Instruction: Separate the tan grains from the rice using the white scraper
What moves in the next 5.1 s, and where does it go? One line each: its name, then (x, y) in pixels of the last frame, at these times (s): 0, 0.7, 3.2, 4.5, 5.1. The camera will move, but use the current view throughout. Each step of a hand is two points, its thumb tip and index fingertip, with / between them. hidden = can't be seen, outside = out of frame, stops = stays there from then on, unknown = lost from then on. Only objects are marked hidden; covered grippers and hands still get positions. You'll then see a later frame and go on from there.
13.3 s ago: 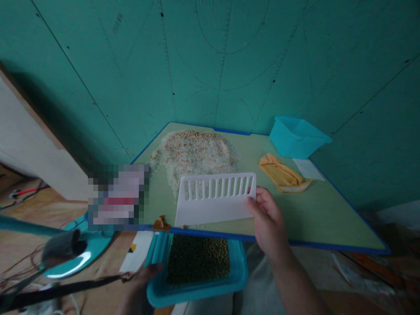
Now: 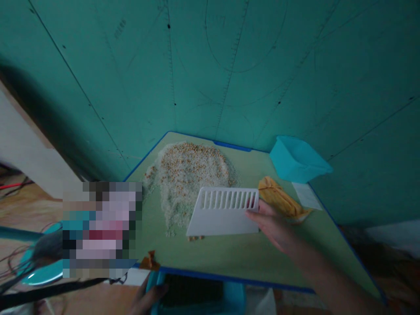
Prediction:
white slotted scraper: (225, 211) (223, 219) (241, 215) (222, 216) (226, 227)
teal tub holding tan grains: (196, 294) (198, 301) (199, 302) stops
small cluster of tan grains: (196, 238) (196, 250) stops
left hand: (166, 275)/(167, 271) (164, 280)/(165, 269) (164, 281)/(167, 276) (164, 288)/(168, 275) (166, 288)/(172, 262)
right hand: (245, 211)/(242, 204) (245, 218)/(241, 209) (259, 225)/(252, 223) (236, 219)/(231, 221) (242, 229)/(238, 230)

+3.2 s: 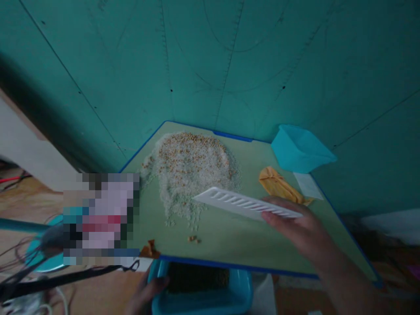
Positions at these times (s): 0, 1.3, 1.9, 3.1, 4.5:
white slotted scraper: (243, 205) (223, 206) (227, 216) (224, 223) (220, 270)
teal tub holding tan grains: (200, 288) (196, 290) (198, 290) hidden (197, 297)
left hand: (165, 269)/(168, 264) (165, 276)/(169, 264) (167, 276)/(172, 251) unknown
right hand: (261, 214)/(254, 212) (238, 209)/(233, 210) (243, 218)/(239, 219) (241, 224)/(236, 224) (248, 276)/(233, 272)

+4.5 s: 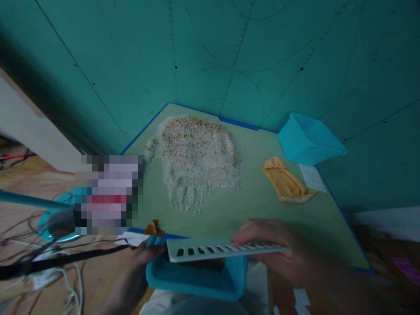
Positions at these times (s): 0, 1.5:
white slotted scraper: (222, 249) (181, 216)
right hand: (248, 256)/(234, 251) (196, 238)/(195, 229)

